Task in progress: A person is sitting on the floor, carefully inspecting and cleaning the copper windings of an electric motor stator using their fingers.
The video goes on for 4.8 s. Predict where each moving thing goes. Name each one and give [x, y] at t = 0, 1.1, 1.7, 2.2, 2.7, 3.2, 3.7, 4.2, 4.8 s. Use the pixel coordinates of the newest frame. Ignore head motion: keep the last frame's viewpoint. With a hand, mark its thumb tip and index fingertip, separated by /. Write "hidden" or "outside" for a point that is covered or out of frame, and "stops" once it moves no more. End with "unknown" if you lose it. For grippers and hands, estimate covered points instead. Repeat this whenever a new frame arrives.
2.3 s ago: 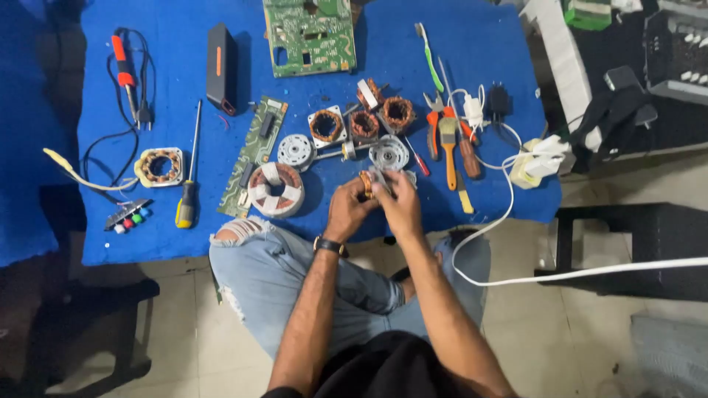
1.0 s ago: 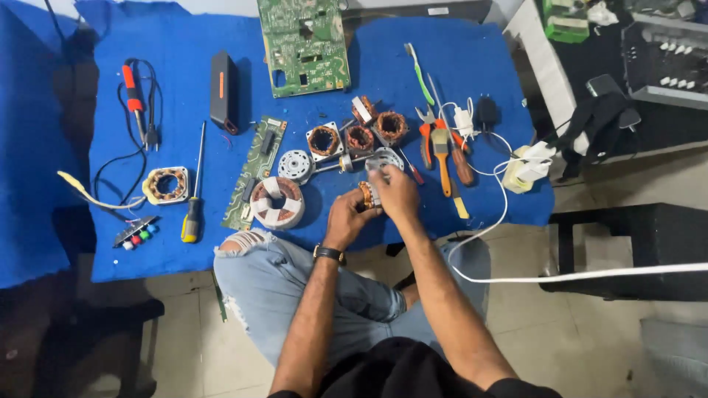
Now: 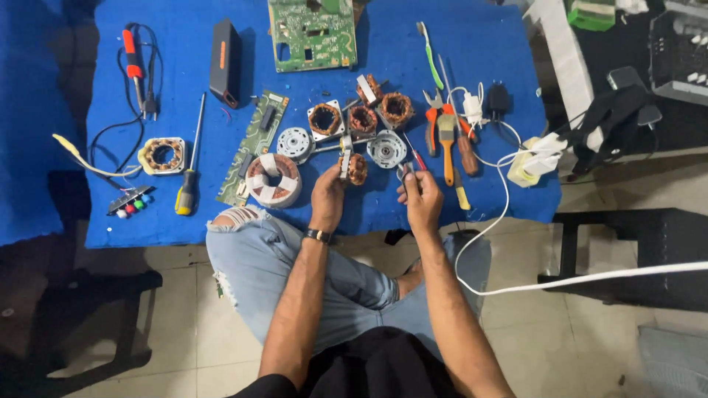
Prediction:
small copper-wound motor stator: [353, 168] [352, 165] [370, 176] [370, 179] [371, 187] stops
folded strip of sandpaper: [407, 170] [406, 175] [408, 173] [409, 172] [405, 180] [380, 183] [373, 171] [379, 177] [382, 181]
left hand: [340, 164]/[344, 165] [353, 169]/[356, 171] [382, 200]/[372, 196] [378, 201]/[367, 198] [388, 205]/[369, 171] [385, 202]/[375, 168] [386, 203]/[371, 182] [385, 200]/[370, 182] [385, 203]/[375, 169]
right hand: [410, 176]/[405, 184] [410, 179]/[405, 184] [411, 178]/[407, 183] [411, 179]/[406, 184] [406, 182]/[403, 188] [376, 187]/[392, 176] [369, 171]/[380, 165] [374, 178]/[384, 173] [380, 185]/[396, 176]

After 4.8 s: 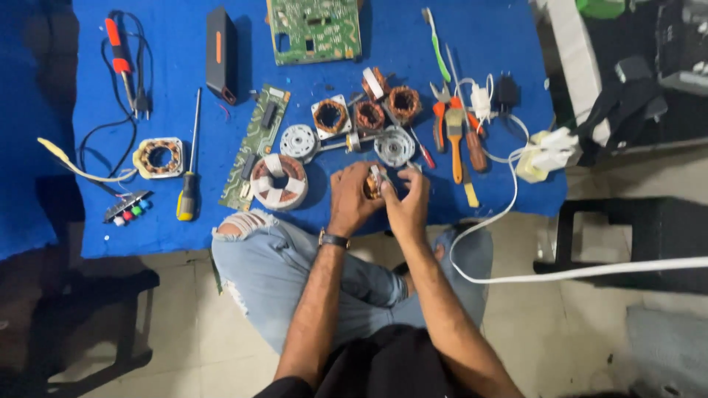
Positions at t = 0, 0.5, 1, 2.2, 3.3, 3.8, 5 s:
folded strip of sandpaper: [386, 179] [371, 160] [381, 176] [380, 167] hidden hidden hidden
left hand: [389, 202]/[379, 167] [387, 198]/[373, 181] [386, 201]/[376, 171] [386, 200]/[377, 166] [382, 196]/[375, 175] [388, 195]/[380, 170] [378, 193]/[376, 175]
right hand: [383, 183]/[400, 173] [368, 164]/[391, 143] [376, 183]/[395, 159] [375, 171]/[397, 150] [373, 152]/[395, 134] [373, 175]/[383, 156] [371, 170]/[389, 147]

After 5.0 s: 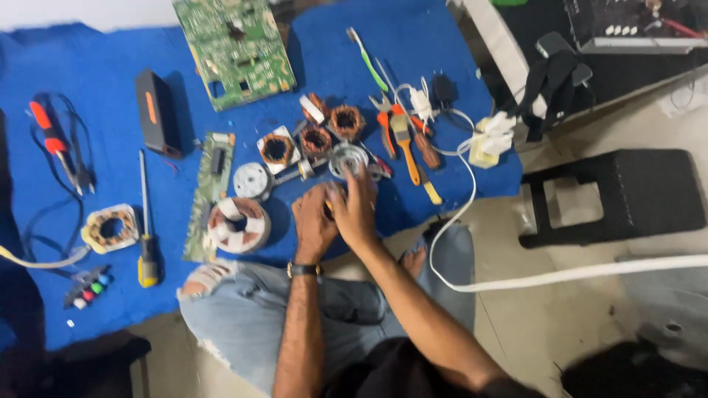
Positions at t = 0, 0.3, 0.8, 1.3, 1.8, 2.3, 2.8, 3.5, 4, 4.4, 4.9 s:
folded strip of sandpaper: hidden [343, 200] [353, 206] [352, 200] [388, 170] [385, 172] [385, 177] stops
left hand: [341, 213]/[334, 197] [347, 214]/[338, 189] [352, 213]/[339, 182] [352, 209]/[331, 177] [358, 215]/[331, 180] [354, 215]/[325, 184] [346, 209]/[312, 181] [361, 224]/[327, 192] [347, 209]/[319, 184] [348, 214]/[313, 182] [351, 218]/[320, 179]
right hand: [330, 193]/[342, 167] [336, 206]/[346, 180] [343, 211]/[349, 202] [352, 207]/[354, 209] [390, 178]/[387, 183] [387, 177]/[385, 183] [385, 178]/[383, 186] stops

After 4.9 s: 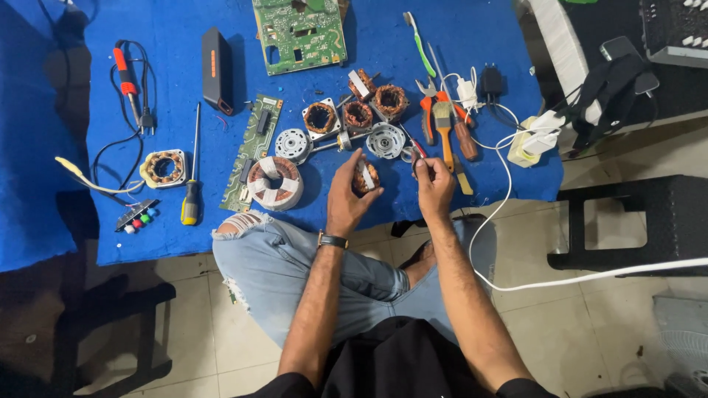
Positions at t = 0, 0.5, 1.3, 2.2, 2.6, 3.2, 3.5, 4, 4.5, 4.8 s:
left hand: [383, 193]/[359, 150] [372, 176]/[361, 159] [383, 180]/[371, 160] [384, 186]/[358, 150] [384, 183]/[359, 153] [390, 189]/[372, 160] [382, 180]/[363, 156] [386, 183]/[347, 142] [387, 188]/[367, 153] [385, 190]/[360, 149]

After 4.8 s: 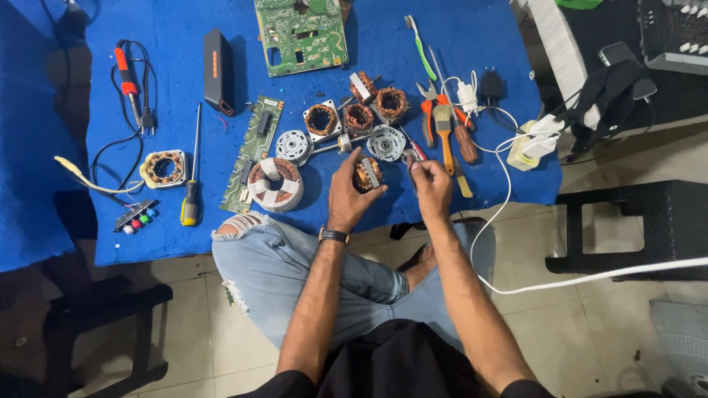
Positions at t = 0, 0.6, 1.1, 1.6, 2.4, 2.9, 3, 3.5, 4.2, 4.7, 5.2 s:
folded strip of sandpaper: [413, 160] [374, 166] [372, 162] [378, 169] [374, 161] [379, 171] [374, 157] [377, 182] [373, 157] [382, 156] [375, 173]
left hand: [387, 191]/[362, 150] [385, 192]/[371, 159] [385, 192]/[371, 159] [387, 195]/[375, 161] [387, 192]/[375, 160] [390, 193]/[378, 160] [391, 193]/[376, 159] [382, 186]/[373, 157] [386, 190]/[375, 165] [392, 196]/[376, 151] [391, 190]/[378, 169]
right hand: [413, 166]/[412, 173] [371, 167]/[385, 162] [372, 165]/[381, 156] [377, 175]/[384, 177] [376, 165]/[380, 180] [381, 165]/[380, 175] [376, 159]/[378, 178] [375, 168]/[378, 182] [373, 156]/[380, 175] [384, 158]/[381, 178] [376, 173]/[379, 187]

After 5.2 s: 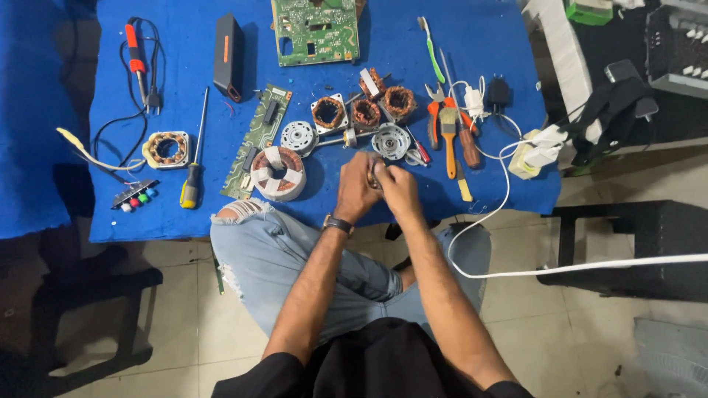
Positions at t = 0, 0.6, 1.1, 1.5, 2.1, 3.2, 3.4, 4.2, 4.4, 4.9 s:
folded strip of sandpaper: [376, 167] [381, 164] [378, 159] [380, 170] [379, 173] [382, 177] [385, 160] [406, 168] [407, 167] [397, 168]
left hand: [390, 185]/[379, 163] [393, 172]/[381, 161] [389, 182]/[376, 167] [387, 175]/[376, 167] [387, 167]/[376, 162] [390, 179]/[382, 166] [393, 191]/[384, 160] [397, 183]/[387, 159] [396, 190]/[386, 152] [388, 190]/[353, 134]
right hand: [376, 167]/[379, 181] [379, 170]/[379, 175] [378, 150]/[377, 159] [374, 166]/[374, 175] [375, 161]/[376, 177] [380, 163]/[381, 183] [388, 148]/[384, 173] [415, 162]/[410, 168] [413, 163]/[409, 166] [399, 166]/[398, 172]

